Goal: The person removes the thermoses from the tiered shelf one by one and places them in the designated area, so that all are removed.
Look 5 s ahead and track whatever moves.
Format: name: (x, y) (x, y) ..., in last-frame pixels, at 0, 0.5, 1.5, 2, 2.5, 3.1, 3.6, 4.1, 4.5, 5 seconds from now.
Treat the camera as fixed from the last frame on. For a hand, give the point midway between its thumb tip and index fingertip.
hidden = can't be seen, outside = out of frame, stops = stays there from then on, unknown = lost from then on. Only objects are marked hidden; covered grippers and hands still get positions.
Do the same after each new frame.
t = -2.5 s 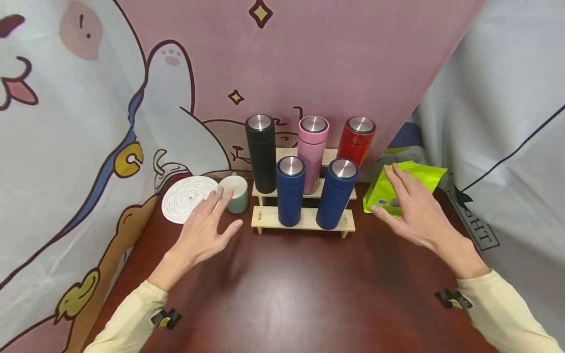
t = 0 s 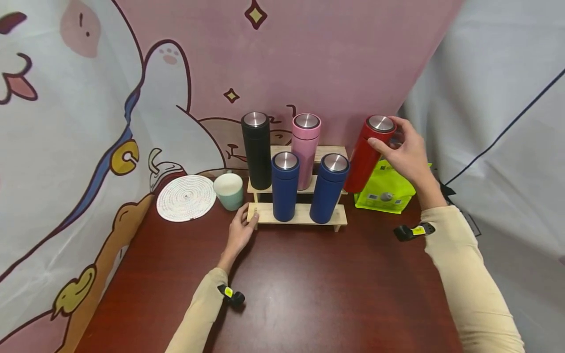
red thermos: (368, 154) (391, 162) (441, 189) (447, 199) (442, 207) (471, 215) stops
right hand: (386, 127) (414, 133) (469, 166) (477, 181) (473, 190) (482, 156) (445, 116) (394, 110) (364, 103) (330, 110)

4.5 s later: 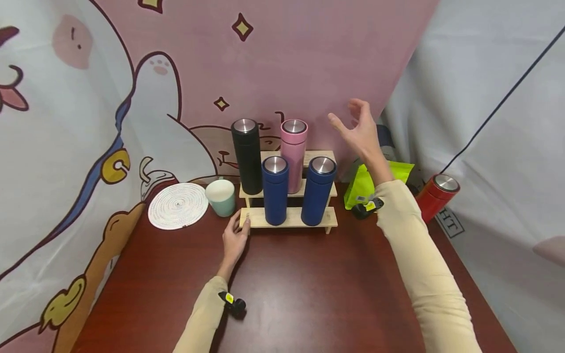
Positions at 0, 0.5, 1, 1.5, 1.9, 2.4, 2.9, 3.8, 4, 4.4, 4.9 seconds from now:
pink thermos: (293, 155) (293, 155) (293, 155) (305, 152) (329, 143) (357, 148) (377, 157) (399, 192) (400, 192) (396, 198) (394, 200)
right hand: (348, 108) (316, 115) (300, 131) (316, 127) (342, 120) (372, 119) (396, 128) (416, 171) (416, 173) (413, 178) (412, 182)

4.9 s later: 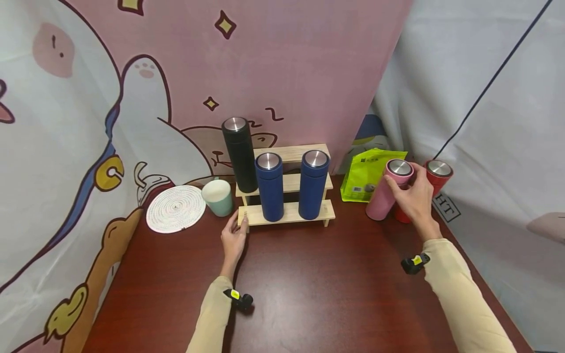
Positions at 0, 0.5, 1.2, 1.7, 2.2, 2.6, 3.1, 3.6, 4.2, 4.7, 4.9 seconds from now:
pink thermos: (388, 190) (384, 191) (369, 196) stops
black thermos: (242, 155) (242, 155) (242, 155) (242, 155) (242, 155) (242, 155) (242, 155) (241, 156) (246, 151) (264, 144) (271, 141)
right hand: (406, 171) (409, 165) (380, 122) (343, 114) (308, 101) (276, 102) (248, 113) (240, 125) (248, 120) (265, 114) (274, 111)

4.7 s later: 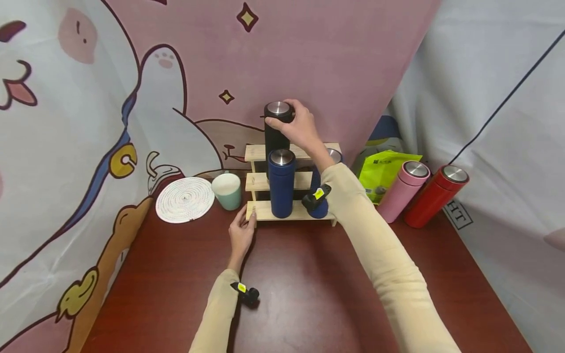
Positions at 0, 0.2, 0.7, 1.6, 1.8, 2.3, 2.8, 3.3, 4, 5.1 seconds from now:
black thermos: (277, 140) (285, 137) (307, 139) (354, 140) (362, 145) (377, 163) (374, 182) (369, 191) (375, 185) (375, 185)
right hand: (282, 110) (291, 108) (316, 104) (367, 108) (378, 110) (395, 131) (390, 156) (383, 167) (389, 154) (337, 160)

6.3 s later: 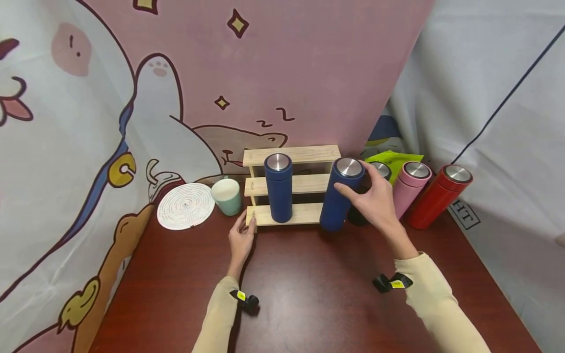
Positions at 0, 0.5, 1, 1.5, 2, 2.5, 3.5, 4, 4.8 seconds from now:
blue thermos: (340, 195) (363, 200) (387, 209) (409, 219) (432, 222) (451, 224) stops
right hand: (354, 173) (378, 181) (407, 189) (432, 200) (457, 202) (481, 205) (494, 190) (461, 161) (379, 148)

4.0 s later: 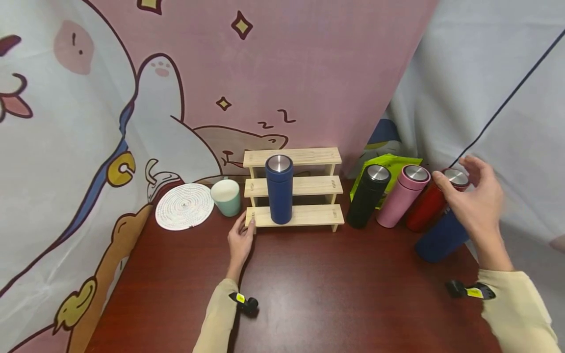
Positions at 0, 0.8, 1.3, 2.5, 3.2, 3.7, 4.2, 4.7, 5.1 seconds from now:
blue thermos: (280, 189) (280, 189) (280, 189) (281, 189) (287, 192) (308, 194) (329, 198) (352, 213) (371, 224)
right hand: (460, 164) (379, 151) (345, 154) (287, 167) (291, 170) (314, 173) (339, 179) (365, 195) (390, 205)

